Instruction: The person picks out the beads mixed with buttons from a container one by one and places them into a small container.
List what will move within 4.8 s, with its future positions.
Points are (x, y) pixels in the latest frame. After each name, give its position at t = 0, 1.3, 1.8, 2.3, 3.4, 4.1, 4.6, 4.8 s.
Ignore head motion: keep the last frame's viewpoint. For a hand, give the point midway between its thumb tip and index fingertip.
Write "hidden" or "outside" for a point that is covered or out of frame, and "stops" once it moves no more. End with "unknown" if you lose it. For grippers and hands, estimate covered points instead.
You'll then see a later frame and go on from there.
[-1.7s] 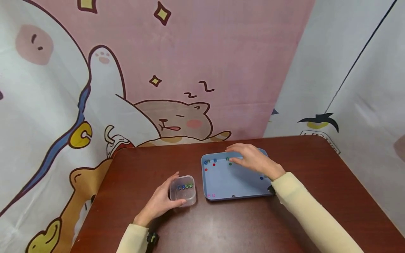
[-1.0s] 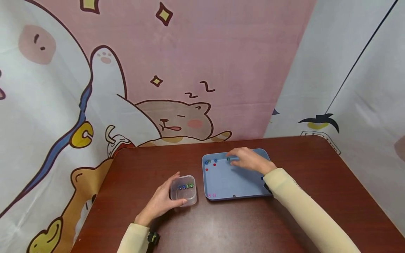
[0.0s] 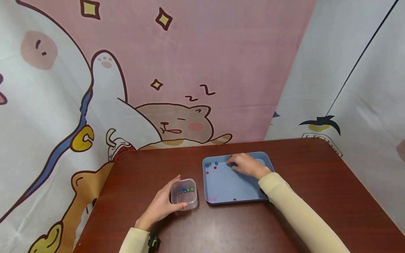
green glass bead: (229, 164) (231, 157) (229, 157) (227, 161) (206, 173) (192, 184) (192, 188) (186, 193)
right hand: (234, 167) (235, 159) (233, 159) (231, 162) (211, 174) (195, 186) stops

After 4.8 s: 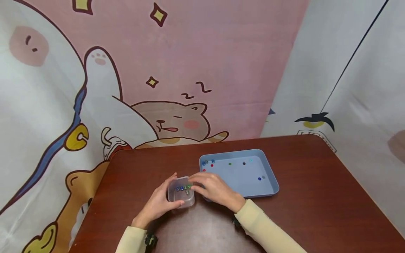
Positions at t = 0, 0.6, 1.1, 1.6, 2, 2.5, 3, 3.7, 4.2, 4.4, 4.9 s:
right hand: (194, 185) (215, 163) (219, 160) (218, 161) (217, 162) (217, 165) (218, 166) (220, 160) (218, 156) (217, 157) (214, 163)

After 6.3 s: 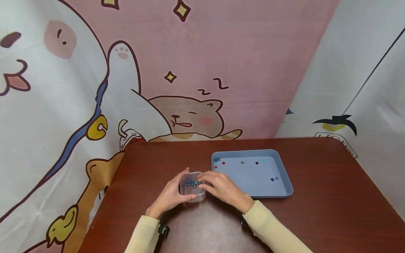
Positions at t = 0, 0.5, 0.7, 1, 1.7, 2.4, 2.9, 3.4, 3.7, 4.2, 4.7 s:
right hand: (202, 185) (203, 186) (203, 185) (211, 174) (222, 162) (223, 160) (224, 162) stops

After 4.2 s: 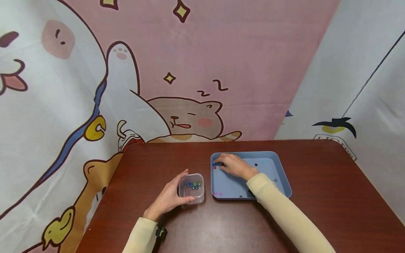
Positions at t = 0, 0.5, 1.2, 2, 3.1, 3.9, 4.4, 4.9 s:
yellow-green glass bead: (217, 164) (218, 164) (222, 158) (225, 159) (204, 181) (200, 187) stops
right hand: (221, 166) (223, 165) (225, 159) (230, 161) (207, 183) (203, 189) (204, 188) (217, 176)

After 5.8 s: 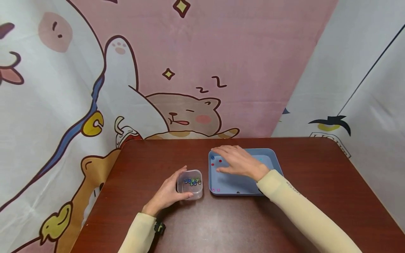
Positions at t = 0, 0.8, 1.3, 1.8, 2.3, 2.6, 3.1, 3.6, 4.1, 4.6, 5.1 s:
blue glass bead: (213, 157) (213, 157) (213, 157) (213, 158) (215, 159) (215, 159) (215, 159) (214, 152) (214, 152) (210, 159) (203, 169)
right hand: (219, 161) (218, 161) (217, 162) (218, 162) (219, 161) (220, 161) (219, 160) (218, 154) (217, 153) (214, 161) (207, 170)

